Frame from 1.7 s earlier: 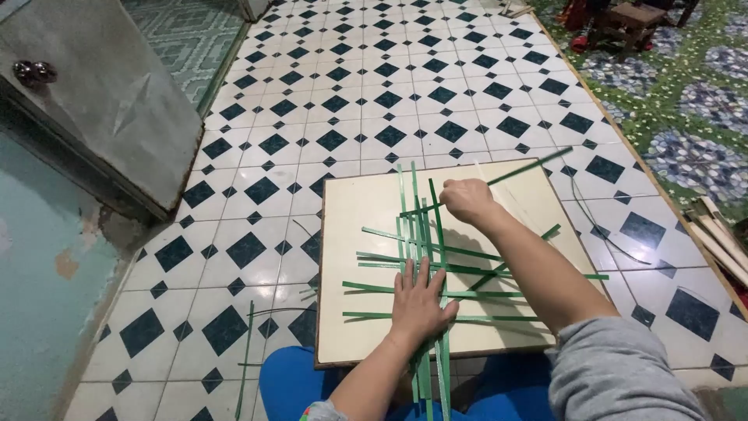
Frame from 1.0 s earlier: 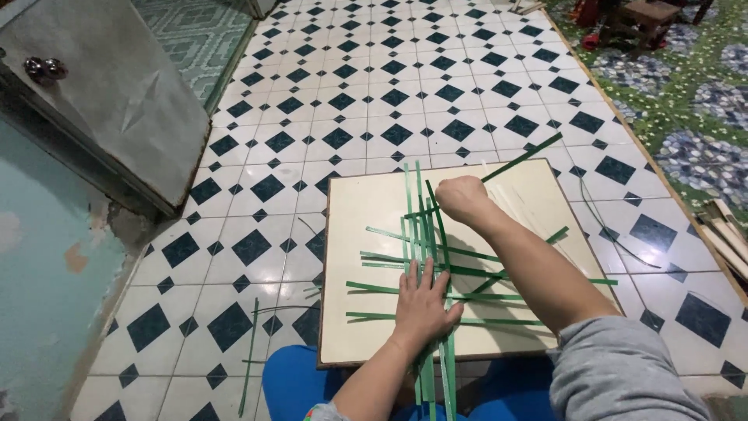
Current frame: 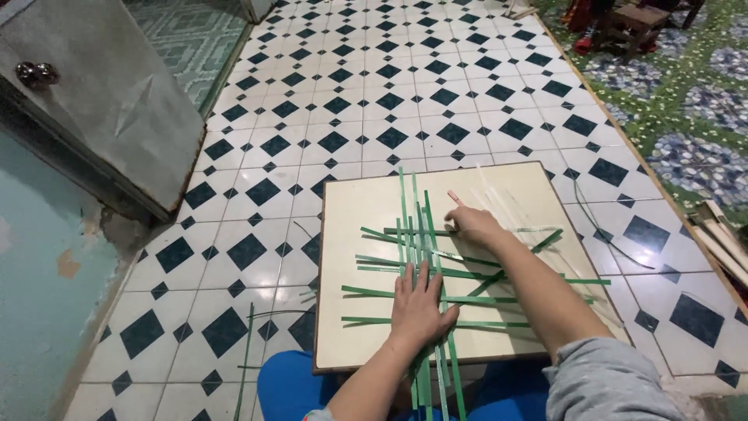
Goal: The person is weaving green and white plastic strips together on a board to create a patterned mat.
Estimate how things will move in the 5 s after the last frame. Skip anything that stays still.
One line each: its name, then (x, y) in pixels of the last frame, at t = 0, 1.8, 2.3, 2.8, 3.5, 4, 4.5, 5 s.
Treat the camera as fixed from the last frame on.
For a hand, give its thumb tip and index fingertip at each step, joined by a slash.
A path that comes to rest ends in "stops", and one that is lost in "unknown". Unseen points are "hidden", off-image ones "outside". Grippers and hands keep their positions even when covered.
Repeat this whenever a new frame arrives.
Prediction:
left hand: (457, 310)/(440, 276) (460, 306)/(442, 274) (462, 308)/(444, 274) (461, 306)/(441, 274) (464, 309)/(445, 275) (462, 308)/(442, 272) (383, 235)/(391, 222) (376, 237)/(382, 240)
right hand: (450, 239)/(442, 223) outside unknown

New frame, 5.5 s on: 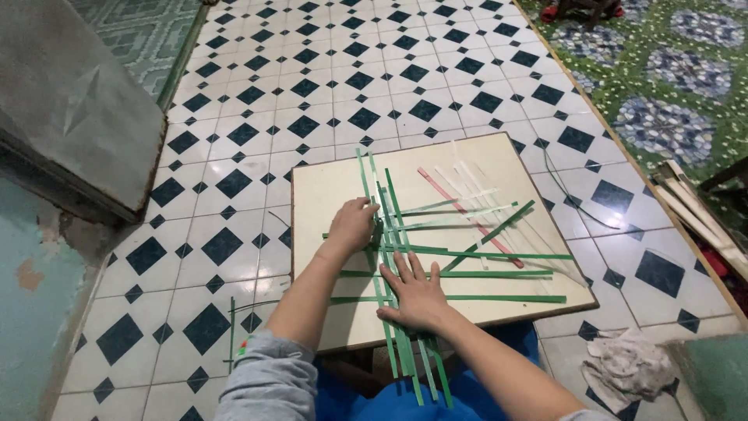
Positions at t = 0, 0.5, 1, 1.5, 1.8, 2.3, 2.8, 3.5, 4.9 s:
green plastic strip: (403, 214) (414, 209) (414, 209) (415, 217) (418, 217) (418, 217) (417, 215) (421, 200) (398, 200)
green plastic strip: (444, 298) (444, 298) (444, 298) (444, 298) (444, 298) (444, 298) (444, 298) (444, 298) (440, 315)
left hand: (372, 222)/(377, 211) (381, 239)/(387, 232) (439, 324)/(431, 292) (440, 322)/(432, 290) (436, 318)/(426, 287) (432, 320)/(423, 296) (429, 317)/(424, 295) (428, 316)/(425, 296) (399, 322)/(391, 285)
right hand: (375, 310)/(382, 269) (374, 309)/(385, 270) (435, 226)/(429, 212) (411, 227)/(408, 222) (433, 246)/(429, 242) (461, 266)/(457, 265) (411, 220)/(415, 216) (419, 204)/(414, 209) (448, 308)/(430, 273)

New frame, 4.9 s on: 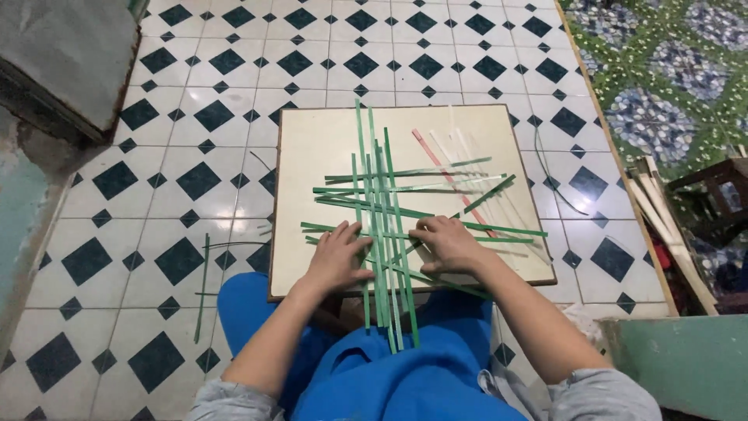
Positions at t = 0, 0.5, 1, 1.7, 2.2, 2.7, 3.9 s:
green plastic strip: (416, 274) (415, 259) (408, 250) (412, 248) (409, 244) (409, 239) (404, 236)
woven lattice of green strips: (381, 213) (371, 209) (376, 205) (375, 202) (374, 201) (372, 199) (373, 208)
left hand: (375, 276)/(372, 241) (389, 275)/(392, 255) (409, 315)/(419, 290) (412, 314)/(421, 286) (410, 313)/(421, 287) (411, 312)/(419, 287) (341, 248)/(347, 209)
right hand: (423, 269)/(411, 235) (414, 262)/(403, 237) (406, 250)/(411, 245) (428, 249)/(431, 235) (420, 245)/(428, 240) (420, 238)/(426, 234) (417, 238)/(404, 206)

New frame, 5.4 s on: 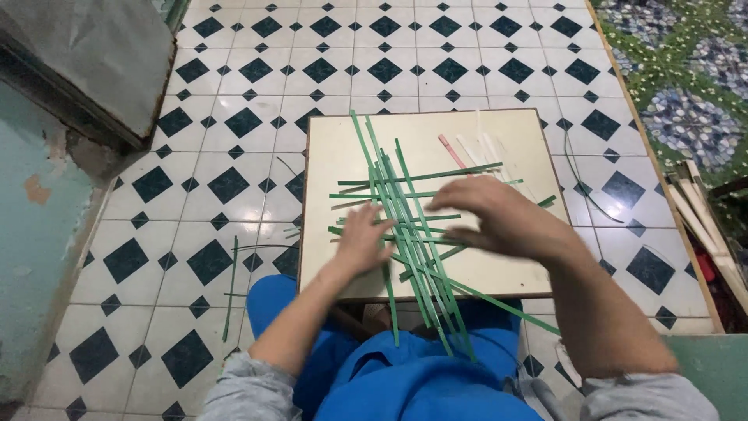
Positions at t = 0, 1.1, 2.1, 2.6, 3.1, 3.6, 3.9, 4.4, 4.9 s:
green plastic strip: (477, 239) (477, 239) (477, 239) (477, 239) (477, 239) (505, 228) (513, 221) (516, 216) (505, 224)
green plastic strip: (446, 281) (446, 281) (439, 279) (431, 259) (430, 254) stops
left hand: (393, 254)/(396, 226) (431, 292)/(441, 260) (438, 339)/(432, 311) (440, 334)/(432, 309) (439, 332)/(433, 308) (445, 313)/(440, 275) (445, 310)/(438, 269) (444, 305)/(435, 263) (434, 296)/(427, 265)
right hand: (448, 227)/(432, 207) (445, 258)/(450, 264) (453, 296)/(456, 287) (457, 263)/(460, 261) (454, 244)/(452, 244) (505, 236)/(500, 230) (513, 229)/(509, 227) (595, 220)/(589, 221) (586, 247)/(586, 248)

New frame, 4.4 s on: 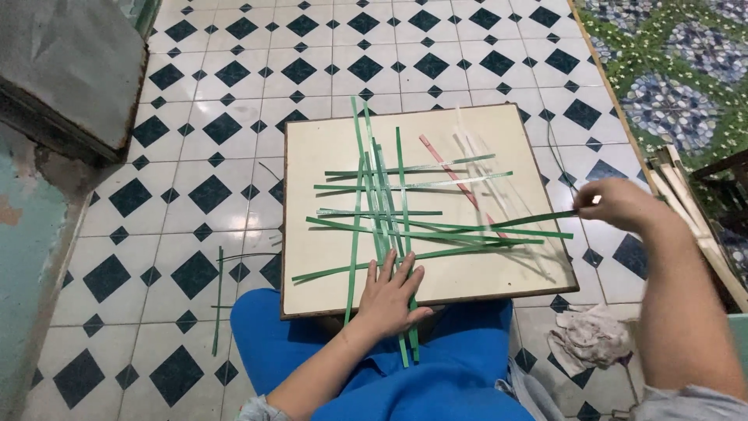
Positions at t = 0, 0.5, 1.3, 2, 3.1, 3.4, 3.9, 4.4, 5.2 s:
green plastic strip: (497, 226) (493, 239) (480, 277) (504, 277) (519, 265) (511, 271) (494, 280) (493, 270) (485, 269)
left hand: (433, 310)/(423, 267) (422, 302)/(414, 270) (390, 328)/(414, 306) (399, 313)/(413, 295) (412, 305)/(405, 300) (415, 306)/(405, 296) (404, 307)/(399, 293) (396, 305)/(393, 301) (395, 309)/(402, 300)
right hand: (580, 216)/(574, 217) (572, 244)/(572, 246) (556, 292)/(545, 292) (443, 270)/(436, 261) (436, 261)/(435, 271) (430, 266)/(422, 268) (425, 271)/(424, 266) (425, 268)/(426, 263) (419, 272)/(419, 266)

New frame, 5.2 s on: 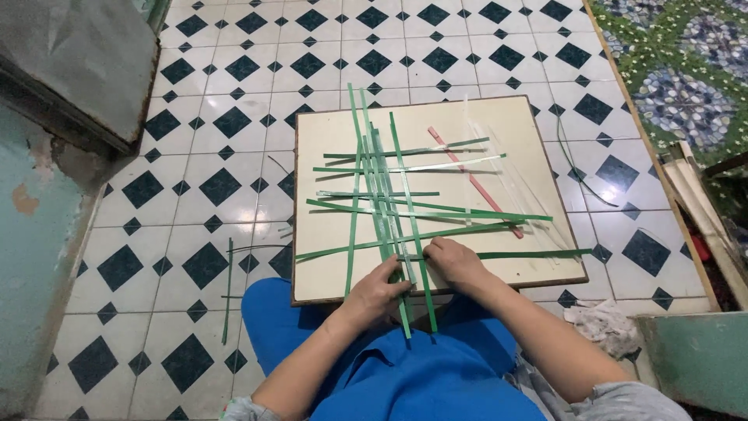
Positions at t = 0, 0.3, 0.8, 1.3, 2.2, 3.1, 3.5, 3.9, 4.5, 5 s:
left hand: (404, 295)/(411, 287) (399, 298)/(408, 288) (386, 296)/(392, 286) (396, 294)/(398, 283) (399, 297)/(396, 286) (392, 284)/(389, 280) (390, 285)/(388, 279) (391, 286)/(390, 279) (377, 295)/(387, 265) (376, 290)/(391, 256)
right hand: (428, 260)/(428, 255) (424, 256)/(428, 254) (422, 253)/(429, 256) (419, 253)/(426, 259) (447, 262)/(445, 255) (439, 261)/(441, 258) (441, 261)/(443, 258) (434, 260)/(435, 258) stops

